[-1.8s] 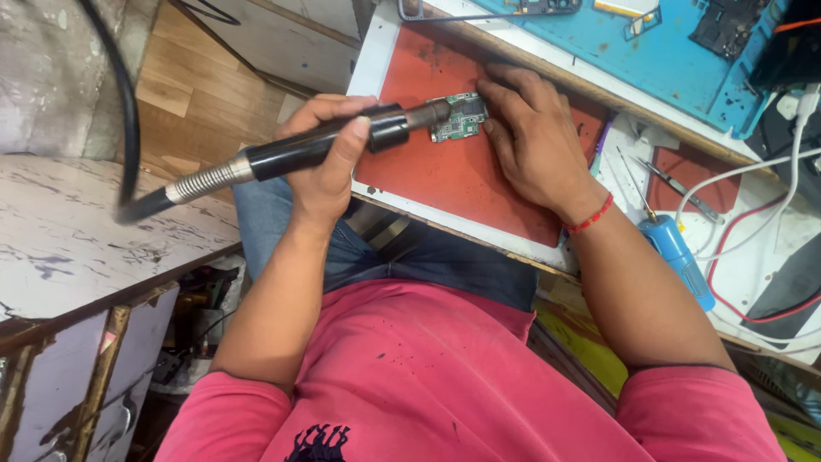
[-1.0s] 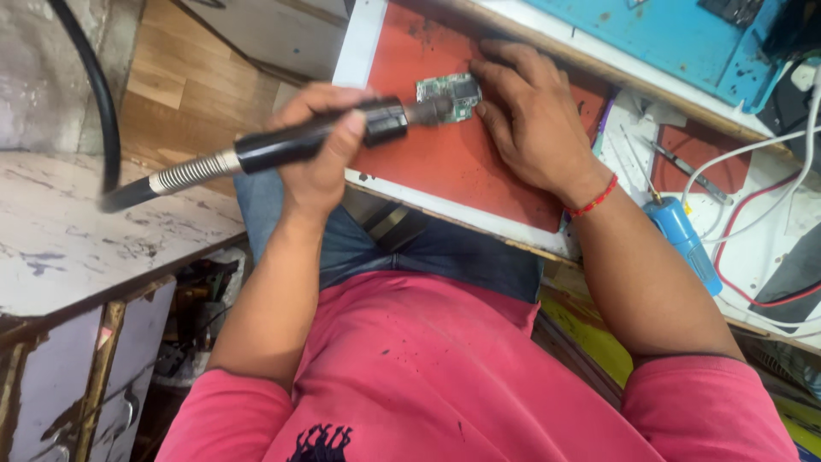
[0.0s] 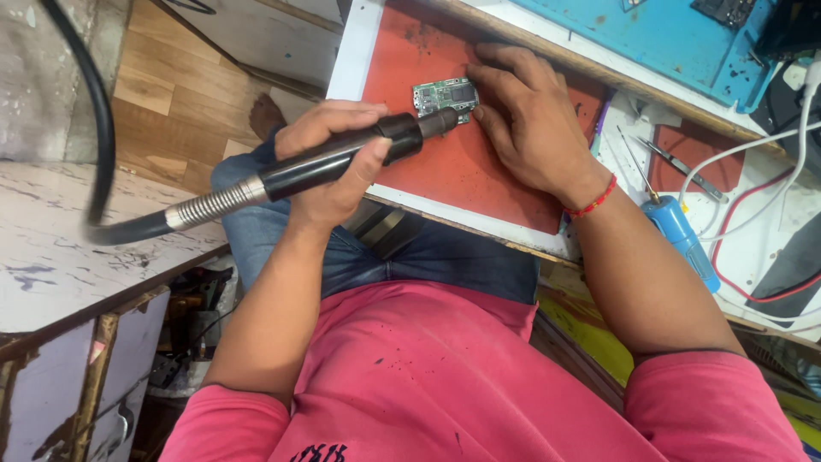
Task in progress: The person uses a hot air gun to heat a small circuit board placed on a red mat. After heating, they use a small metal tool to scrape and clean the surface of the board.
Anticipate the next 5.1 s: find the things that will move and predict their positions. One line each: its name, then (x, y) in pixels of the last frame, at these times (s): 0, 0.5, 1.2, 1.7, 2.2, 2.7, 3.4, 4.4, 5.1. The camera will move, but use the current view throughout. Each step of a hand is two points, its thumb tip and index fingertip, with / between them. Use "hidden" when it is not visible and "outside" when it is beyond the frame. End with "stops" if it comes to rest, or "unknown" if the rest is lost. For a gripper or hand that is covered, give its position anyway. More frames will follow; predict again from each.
black hot air gun: (328, 160) (321, 160) (325, 146) (332, 155) (314, 153) (296, 135) (305, 136) (319, 158) (300, 137)
left hand: (385, 144)/(374, 120) (372, 140)/(363, 120) (379, 129)/(369, 112) (379, 140)/(372, 121) (363, 131)/(356, 114) (343, 104)/(338, 92) (356, 110)/(344, 92) (377, 148)/(365, 124) (349, 113)/(338, 97)
right hand: (481, 115)/(474, 69) (482, 113)/(474, 70) (487, 115)/(485, 70) (488, 105)/(482, 65) (480, 106)/(475, 69) (484, 106)/(476, 70) (478, 110)/(476, 76) (481, 111)/(468, 68) (475, 113)/(471, 50)

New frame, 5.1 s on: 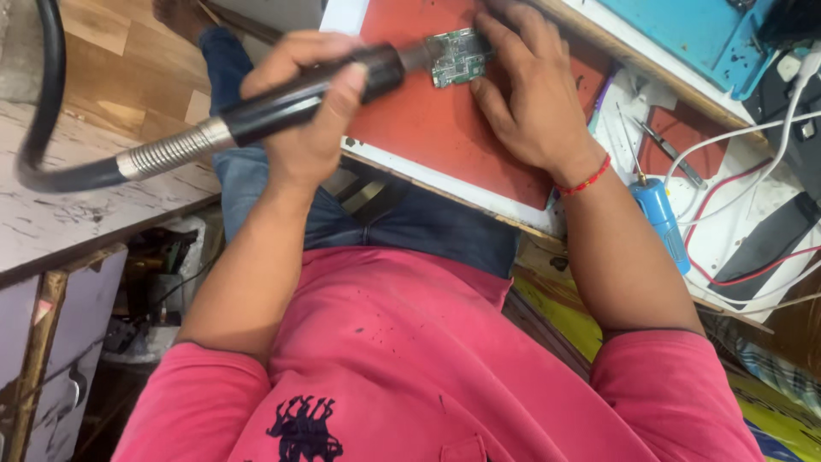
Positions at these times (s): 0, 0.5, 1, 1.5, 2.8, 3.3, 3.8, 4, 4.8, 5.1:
black hot air gun: (303, 100) (304, 96) (318, 107) (318, 113) (309, 117) (309, 104) (321, 117) (311, 116) (304, 114) (293, 113)
left hand: (357, 77)/(346, 60) (358, 75)/(347, 51) (376, 97)/(363, 68) (378, 108)/(365, 79) (365, 90)/(354, 73) (364, 86)/(349, 62) (385, 113)/(369, 84) (376, 106)/(364, 82) (360, 97)/(354, 80) (350, 98)/(343, 81)
right hand: (479, 92)/(482, 25) (489, 84)/(489, 31) (482, 91)/(480, 42) (483, 88)/(486, 53) (486, 87)/(484, 48) (485, 92)/(478, 54) (478, 94)/(478, 51) (478, 91)/(480, 54) (466, 107)/(468, 37) (461, 105)/(463, 45)

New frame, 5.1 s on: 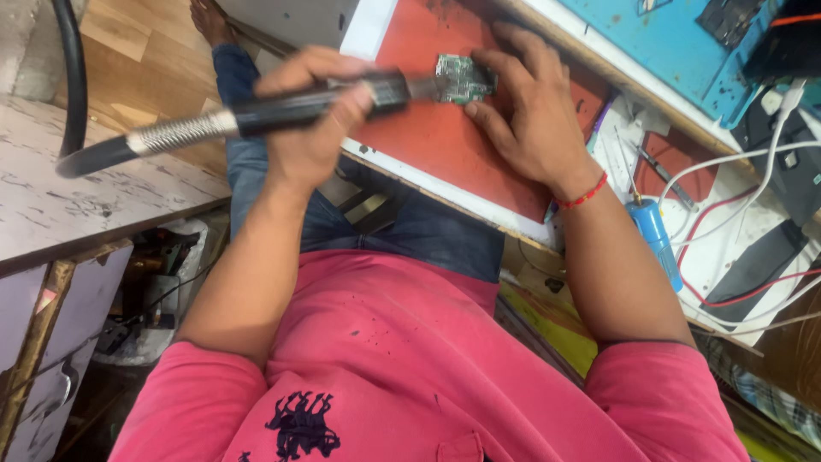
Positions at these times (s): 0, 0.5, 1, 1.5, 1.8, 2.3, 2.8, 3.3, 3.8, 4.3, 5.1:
black hot air gun: (312, 108) (302, 122) (297, 104) (305, 102) (332, 118) (319, 99) (318, 97) (309, 97) (310, 104) (313, 110) (273, 86)
left hand: (367, 97)/(361, 81) (359, 102)/(349, 85) (351, 85)/(343, 69) (361, 84)/(349, 62) (393, 109)/(382, 81) (373, 79)/(355, 58) (369, 80)/(354, 59) (369, 90)/(355, 68) (366, 92)/(357, 73) (371, 100)/(358, 78) (334, 69)/(325, 60)
right hand: (470, 111)/(475, 54) (477, 112)/(485, 57) (487, 100)/(485, 56) (486, 98)/(486, 56) (484, 100)/(486, 57) (482, 98)/(487, 57) (481, 99)/(486, 59) (479, 97)/(484, 57) (480, 98)/(485, 57) (476, 97)/(480, 55) (467, 81)/(477, 46)

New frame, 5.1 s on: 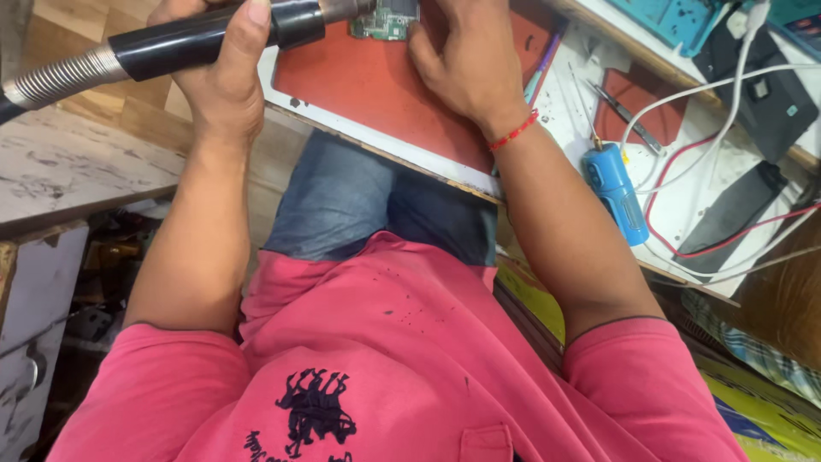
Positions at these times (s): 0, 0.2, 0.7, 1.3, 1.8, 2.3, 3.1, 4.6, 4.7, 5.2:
black hot air gun: (205, 40) (220, 56) (255, 55) (248, 60) (250, 54) (239, 52) (269, 66) (260, 67) (245, 43) (275, 99)
left hand: (269, 17)/(260, 11) (269, 16)/(261, 4) (307, 24)/(295, 9) (307, 37)/(293, 15) (302, 26)/(291, 10) (287, 25)/(275, 2) (332, 65)/(315, 31) (312, 43)/(300, 19) (308, 28)/(296, 10) (326, 55)/(320, 35)
right hand: (421, 33)/outside (430, 44)/(424, 8) (449, 38)/(449, 3) (447, 36)/outside (445, 43)/outside (441, 45)/(439, 0) (444, 45)/outside (445, 50)/outside (444, 44)/outside (440, 63)/(435, 5)

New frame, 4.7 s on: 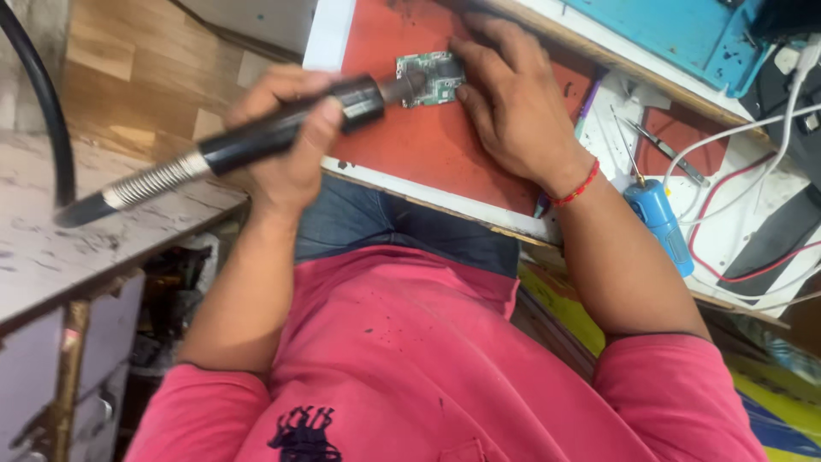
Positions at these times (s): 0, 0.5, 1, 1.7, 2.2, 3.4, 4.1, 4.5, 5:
black hot air gun: (282, 131) (309, 173) (300, 142) (303, 137) (320, 146) (312, 159) (311, 148) (304, 134) (304, 133)
left hand: (340, 112)/(328, 94) (356, 130)/(349, 112) (351, 139)/(343, 116) (361, 126)/(344, 98) (371, 131)/(352, 103) (363, 138)/(347, 110) (366, 128)/(350, 101) (366, 125)/(350, 97) (359, 116)/(342, 94)
right hand: (467, 105)/(464, 61) (464, 125)/(458, 73) (465, 125)/(464, 83) (469, 108)/(468, 64) (472, 101)/(469, 60) (467, 122)/(459, 66) (470, 111)/(462, 68) (466, 107)/(464, 63) (466, 105)/(465, 66)

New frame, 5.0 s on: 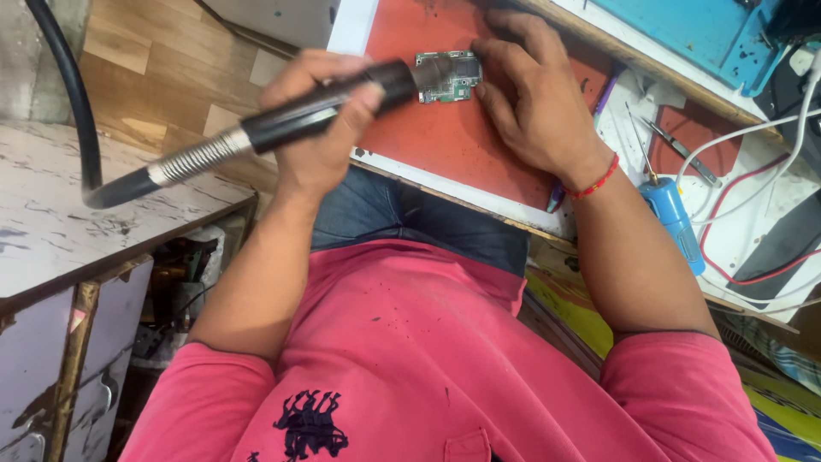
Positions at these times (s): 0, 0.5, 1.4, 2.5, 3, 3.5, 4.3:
black hot air gun: (319, 112) (320, 123) (314, 110) (310, 120) (309, 124) (309, 128) (297, 104)
left hand: (376, 95)/(359, 72) (376, 106)/(360, 80) (380, 102)/(361, 72) (357, 87)/(347, 71) (355, 94)/(346, 73) (352, 102)/(348, 86) (345, 80)/(343, 68)
right hand: (482, 87)/(483, 46) (482, 86)/(483, 47) (483, 85)/(484, 47) (474, 79)/(475, 32) stops

